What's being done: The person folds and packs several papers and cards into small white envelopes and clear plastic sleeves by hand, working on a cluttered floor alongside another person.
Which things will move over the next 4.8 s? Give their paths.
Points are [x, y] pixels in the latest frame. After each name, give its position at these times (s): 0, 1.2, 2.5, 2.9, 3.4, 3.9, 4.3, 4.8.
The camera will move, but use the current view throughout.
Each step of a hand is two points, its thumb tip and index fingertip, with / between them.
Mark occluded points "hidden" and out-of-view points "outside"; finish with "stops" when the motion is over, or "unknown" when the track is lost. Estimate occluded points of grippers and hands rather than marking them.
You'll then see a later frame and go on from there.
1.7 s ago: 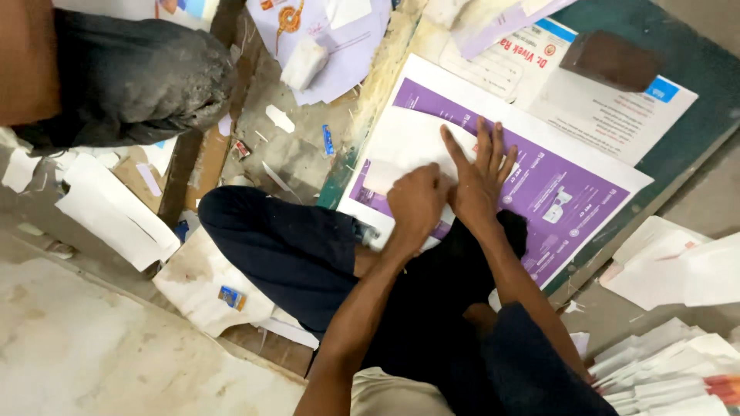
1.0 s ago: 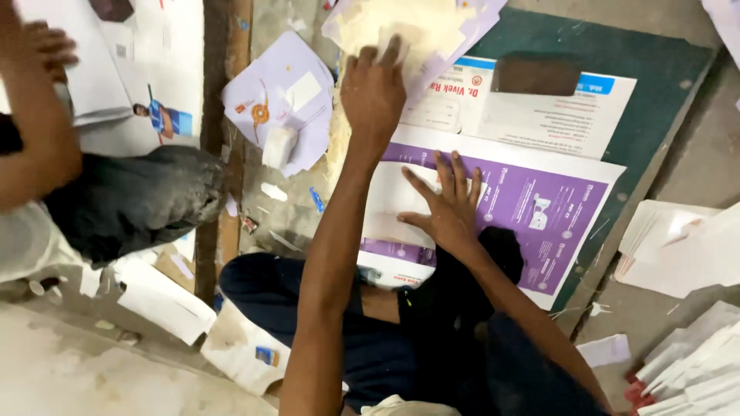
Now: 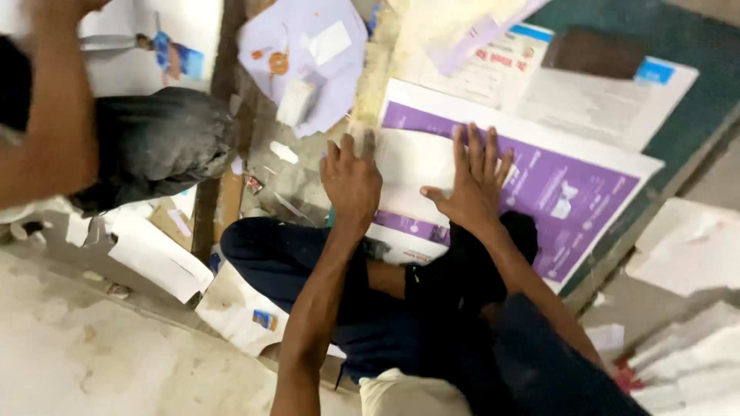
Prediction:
glue-soaked cream sponge pad: [360, 136] [386, 144] [412, 138] [439, 157] [424, 118] [407, 76] [394, 40] [394, 40]
fanned stack of small white envelopes: [412, 176] [419, 184] [432, 178] [404, 167] [411, 171] [419, 179] [455, 212] [475, 199]
left hand: [367, 159]/[369, 132] [378, 163]/[385, 139] [404, 166]/[414, 138] [410, 170]/[422, 144] [393, 111]/[394, 94] [415, 245]/[420, 223] [426, 243]/[420, 209] [447, 227]/[445, 223]
right hand: [422, 193]/[462, 129] [418, 200]/[465, 137] [420, 199]/[472, 138] [418, 189]/[473, 131] [426, 189]/[441, 126] [440, 194]/[458, 145] [461, 249]/[480, 198] [498, 235]/[507, 205]

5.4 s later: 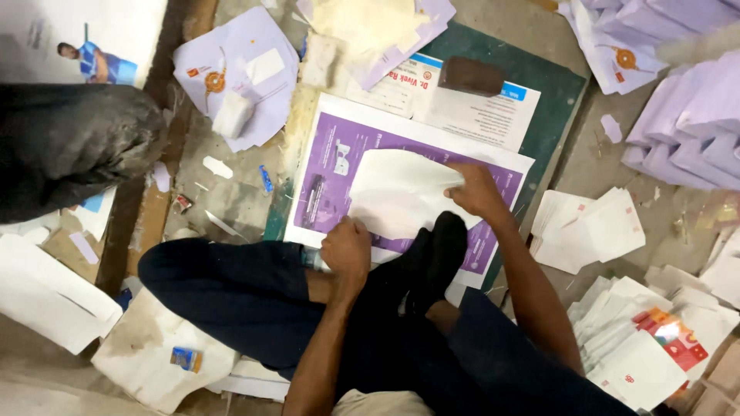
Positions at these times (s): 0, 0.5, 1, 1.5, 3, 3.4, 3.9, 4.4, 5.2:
fanned stack of small white envelopes: [405, 193] [405, 187] [441, 169] [437, 174] [440, 167] [430, 164] [425, 165] [425, 164] [425, 158]
left hand: [370, 221]/[363, 233] [436, 199]/[435, 204] [442, 145]/[433, 143] [443, 177]/[445, 180] [434, 162]/[428, 149] [421, 164]/[414, 150] [428, 171]/[416, 155] [434, 160]/[428, 141] [435, 166]/[427, 137]
right hand: [445, 195]/[443, 170] [454, 191]/[462, 165] [479, 193]/[478, 179] [474, 197]/[484, 188] [473, 184]/[485, 176] [466, 193]/[478, 181] [464, 191]/[471, 179] [462, 189]/[465, 179] [462, 181]/[465, 168]

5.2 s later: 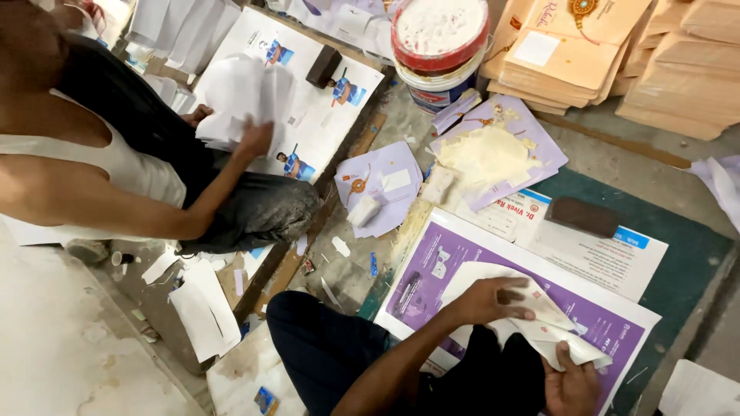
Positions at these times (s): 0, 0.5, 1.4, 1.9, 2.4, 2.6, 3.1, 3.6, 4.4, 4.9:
fanned stack of small white envelopes: [523, 306] [512, 327] [517, 304] [504, 306] [512, 301] [511, 304] [510, 308] [510, 309] [511, 317] [527, 327]
left hand: [528, 317]/[526, 287] [519, 340]/[523, 319] [517, 325]/[508, 296] [521, 326]/[517, 292] [527, 328]/[523, 288] [528, 338]/[527, 301] [526, 333]/[527, 306] [526, 338]/[524, 309] [533, 356]/[539, 311] [552, 364]/[555, 323]
right hand: [564, 343]/[571, 330] [552, 309]/[562, 291] [566, 385]/[573, 366] unknown

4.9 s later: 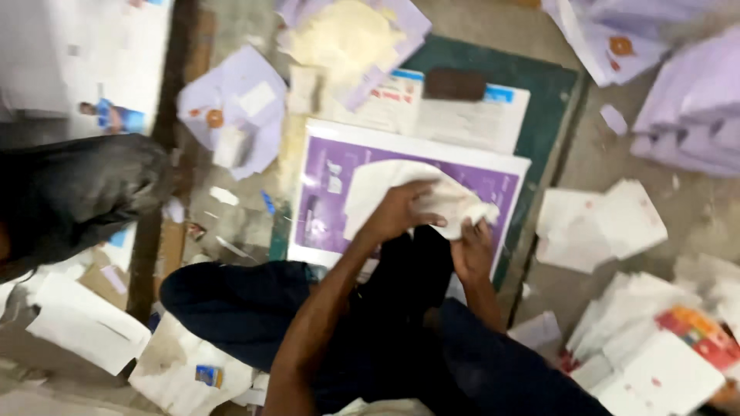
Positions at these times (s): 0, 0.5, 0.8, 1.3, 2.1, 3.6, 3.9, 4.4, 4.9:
fanned stack of small white envelopes: [416, 196] [424, 197] [417, 192] [415, 195] [415, 192] [410, 176] [418, 188] [422, 176] [431, 183]
left hand: [441, 221]/[436, 184] [450, 224]/[441, 178] [436, 207]/[425, 177] [449, 223]/[442, 172] [440, 206]/[433, 186] [453, 214]/[450, 167] [445, 193]/[444, 171] [469, 198]/[463, 160] [482, 202]/[471, 162]
right hand: [467, 217]/[465, 203] [472, 223]/[472, 207] [468, 221]/[467, 212] [469, 218]/[474, 207] [476, 216]/[480, 207] [473, 196]/[473, 185] [484, 196]/[483, 183] [488, 200]/[490, 188] [495, 200]/[499, 189]

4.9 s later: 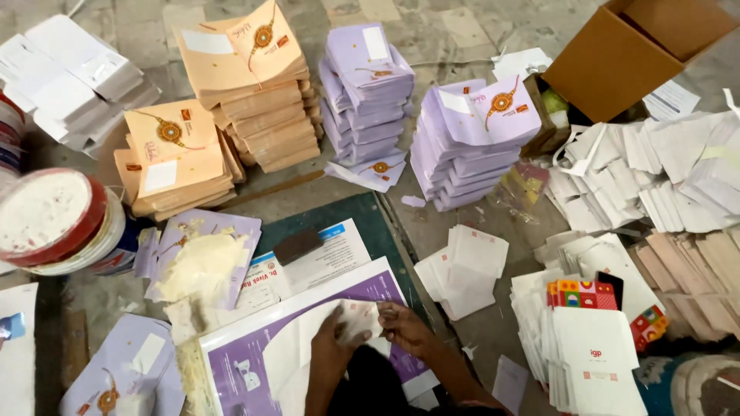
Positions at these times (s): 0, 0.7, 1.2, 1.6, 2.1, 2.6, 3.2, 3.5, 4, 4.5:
fanned stack of small white envelopes: [324, 344] [328, 336] [328, 340] [327, 338] [315, 344] [322, 353] [324, 362] [321, 358] [319, 353] [340, 371]
left hand: [365, 333]/[340, 309] [341, 336]/[338, 325] [364, 333]/[345, 316] [350, 332]/[348, 323] [339, 338]/[336, 320] [354, 343]/[350, 335] [328, 368]/[311, 357] [313, 380]/[292, 370] [277, 366]/[271, 373] [302, 350]/[321, 355]
right hand: [381, 324]/[380, 313] [384, 317]/[379, 308] [387, 318]/[380, 310] [387, 318]/[379, 309] [383, 323]/[374, 310] [346, 323]/[355, 313] [348, 349]/[350, 326] [316, 352]/[305, 327] [314, 333]/[318, 324] [330, 315]/[333, 341]

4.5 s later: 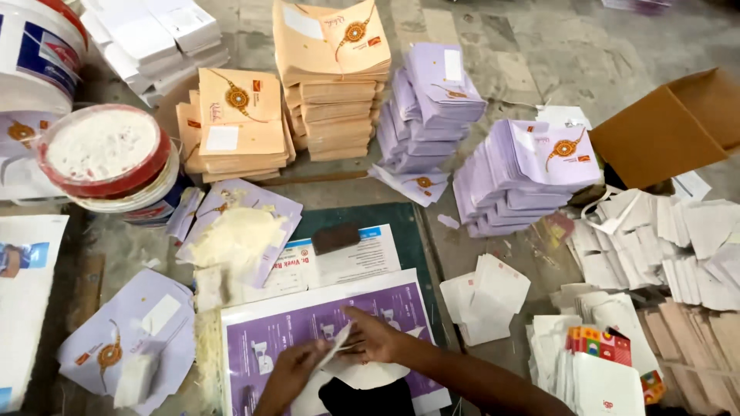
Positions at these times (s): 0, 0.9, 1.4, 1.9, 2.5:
fanned stack of small white envelopes: [347, 365] [356, 355] [351, 351] stops
left hand: [316, 338]/[330, 347] [312, 342]/[313, 344] [305, 344]/[295, 323] [315, 352]/[323, 351] [308, 343]/[305, 330]
right hand: [345, 309]/[341, 335] [347, 332]/[350, 318] [346, 327]/[350, 314] [350, 329]/[352, 315] [348, 328]/[361, 310]

